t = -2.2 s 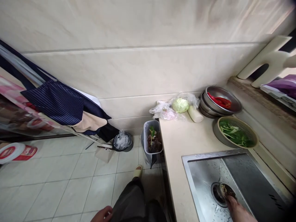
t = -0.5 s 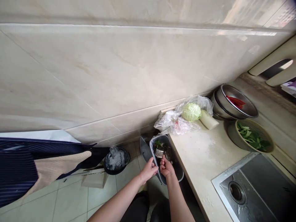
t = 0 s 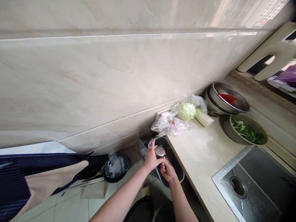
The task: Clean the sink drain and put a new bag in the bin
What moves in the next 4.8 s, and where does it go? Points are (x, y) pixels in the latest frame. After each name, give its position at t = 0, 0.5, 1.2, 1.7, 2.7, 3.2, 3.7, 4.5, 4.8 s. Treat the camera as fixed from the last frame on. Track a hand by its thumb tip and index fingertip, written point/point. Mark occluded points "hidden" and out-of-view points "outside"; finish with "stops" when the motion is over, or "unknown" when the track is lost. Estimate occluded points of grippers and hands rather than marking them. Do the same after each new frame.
left hand: (163, 159)/(154, 140) (163, 159)/(165, 143) (159, 156)/(163, 143) (159, 157)/(162, 144) (162, 158)/(165, 143) (164, 155)/(162, 140) (157, 145)/(160, 150) (162, 150)/(169, 156) (160, 150)/(165, 154)
right hand: (163, 157)/(163, 160) (162, 184)/(161, 182) (161, 184)/(161, 182) (161, 184)/(161, 182) (161, 184)/(162, 181) (162, 184)/(163, 182) (163, 180)/(163, 178) (168, 155)/(165, 153) (166, 157)/(163, 157)

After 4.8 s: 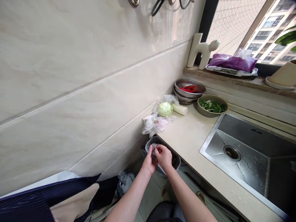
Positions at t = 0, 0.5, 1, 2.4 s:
metal sink strainer: (155, 151) (147, 151) (124, 204) (232, 151)
left hand: (152, 146)/(157, 148) (144, 147)/(146, 148) (120, 202)/(128, 198) (251, 184)/(240, 182)
right hand: (156, 149)/(155, 150) (158, 152)/(158, 153) (159, 155)/(159, 152) (233, 154)/(231, 146)

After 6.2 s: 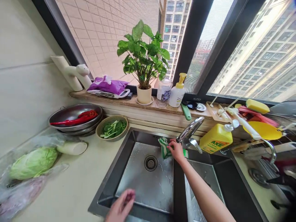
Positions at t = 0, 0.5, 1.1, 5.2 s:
green striped dishcloth: (166, 148) (169, 164) (162, 166) hidden
right hand: (168, 145)/(167, 145) (184, 152)/(182, 147) (170, 144)/(169, 141) outside

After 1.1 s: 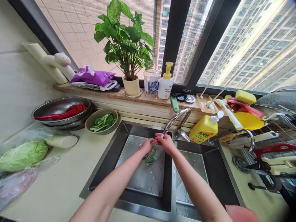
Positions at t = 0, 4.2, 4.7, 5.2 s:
right hand: (159, 135)/(158, 133) outside outside outside/(85, 217)

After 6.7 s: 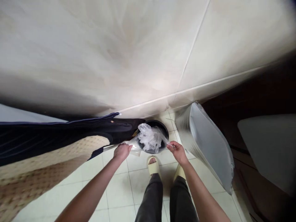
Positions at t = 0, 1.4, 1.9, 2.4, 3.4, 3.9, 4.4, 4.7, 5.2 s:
clear bag of food scraps: outside outside outside outside (262, 141) (283, 152) outside hidden hidden

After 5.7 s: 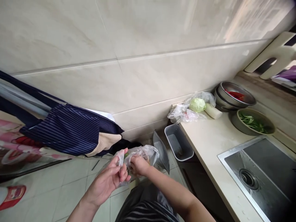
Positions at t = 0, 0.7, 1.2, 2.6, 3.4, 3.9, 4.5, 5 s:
translucent white trash bag: (142, 157) (135, 166) (122, 166) hidden hidden hidden (139, 149) (134, 152)
clear bag of food scraps: (137, 165) (145, 164) (133, 163) hidden hidden hidden (132, 153) (127, 155)
left hand: (120, 165)/(126, 150) (108, 173)/(118, 156) (105, 166)/(108, 160) unknown
right hand: (131, 164)/(131, 167) (155, 162)/(157, 161) (139, 154)/(142, 160) (178, 144)/(178, 143) unknown

